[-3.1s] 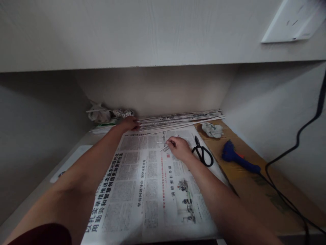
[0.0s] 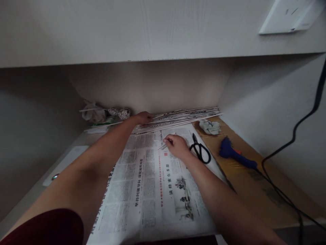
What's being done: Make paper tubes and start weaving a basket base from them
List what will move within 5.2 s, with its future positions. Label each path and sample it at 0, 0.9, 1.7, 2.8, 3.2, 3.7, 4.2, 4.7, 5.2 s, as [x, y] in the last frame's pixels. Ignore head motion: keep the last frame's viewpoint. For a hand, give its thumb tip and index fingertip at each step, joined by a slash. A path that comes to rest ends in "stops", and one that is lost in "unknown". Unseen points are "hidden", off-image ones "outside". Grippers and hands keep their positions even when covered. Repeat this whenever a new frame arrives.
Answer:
bunch of rolled newspaper tubes: [168, 125] [168, 125] [167, 127] [166, 115] [153, 143] [152, 172] [153, 155] [140, 157] [151, 152]
right hand: [165, 140]/[165, 143] [165, 140]/[165, 143] [165, 140]/[164, 142] [165, 136]/[165, 138] [179, 124]/[176, 125] [171, 129]/[169, 131] [155, 145]/[151, 157] [149, 154]/[145, 177] [147, 153]/[145, 137]

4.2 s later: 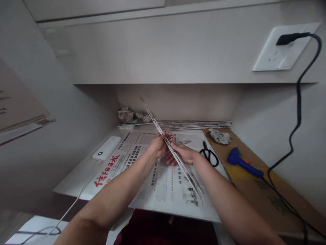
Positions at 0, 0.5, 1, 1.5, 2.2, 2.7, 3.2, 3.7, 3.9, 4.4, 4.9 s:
bunch of rolled newspaper tubes: [170, 146] [161, 146] [169, 145] [171, 146] [178, 148] [172, 149] [172, 151] [173, 150] [174, 148] [175, 144] [172, 142]
left hand: [165, 133]/[165, 132] [147, 127]/[148, 126] [162, 133]/[163, 133] [163, 135]/[166, 136] [162, 134]/[168, 137] [156, 130]/[163, 131] [158, 132]/[164, 133] [156, 131]/[161, 130] [158, 132]/[164, 131] [161, 133]/[167, 134] [163, 132]/[168, 133]
right hand: [171, 142]/[167, 151] [166, 147]/[161, 164] [164, 146]/[164, 135] [166, 145]/[164, 138] [176, 137]/[170, 139] [165, 146]/[163, 139] [166, 146]/[165, 140] [165, 146]/[163, 139] [165, 146]/[163, 138] [167, 141]/[164, 145] [166, 144]/[165, 155]

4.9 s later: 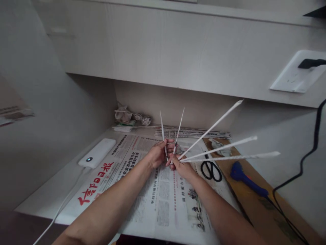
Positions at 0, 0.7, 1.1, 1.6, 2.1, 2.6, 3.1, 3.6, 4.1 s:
bunch of rolled newspaper tubes: [178, 153] [174, 152] [173, 155] [171, 154] [169, 156] stops
left hand: [167, 140]/[173, 141] [163, 135]/[169, 136] [167, 138]/[169, 140] [162, 133]/[169, 137] [161, 137]/[164, 138] [161, 134]/[164, 138] [161, 133]/[165, 139] [160, 133]/[163, 139] [157, 134]/[162, 139]
right hand: [170, 154]/[167, 165] [169, 155]/[165, 159] [166, 159]/[164, 161] [165, 159]/[164, 162] [166, 160]/[165, 163] [165, 161]/[164, 161] stops

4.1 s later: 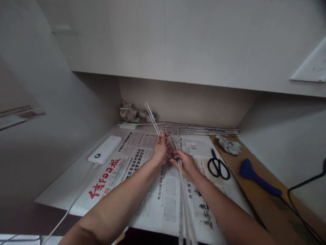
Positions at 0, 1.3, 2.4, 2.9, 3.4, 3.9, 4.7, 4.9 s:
bunch of rolled newspaper tubes: [173, 152] [183, 150] [181, 151] [177, 149] [175, 149] [175, 149] [177, 148] [177, 148]
left hand: [163, 131]/[167, 136] [173, 136]/[173, 141] [174, 139]/[173, 141] [177, 142]/[175, 144] [170, 138]/[170, 139] [167, 135]/[169, 135] [170, 135]/[173, 136] [169, 135]/[172, 135]
right hand: [171, 160]/[171, 157] [187, 148]/[179, 151] [180, 151]/[177, 144] [176, 152]/[177, 156] [172, 154]/[173, 154] [171, 156]/[173, 160] stops

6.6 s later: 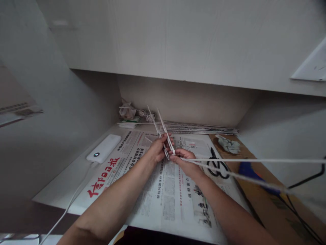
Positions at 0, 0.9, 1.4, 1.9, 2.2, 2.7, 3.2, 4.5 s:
right hand: [171, 156]/[170, 153] [173, 152]/[173, 157] [172, 153]/[176, 153] stops

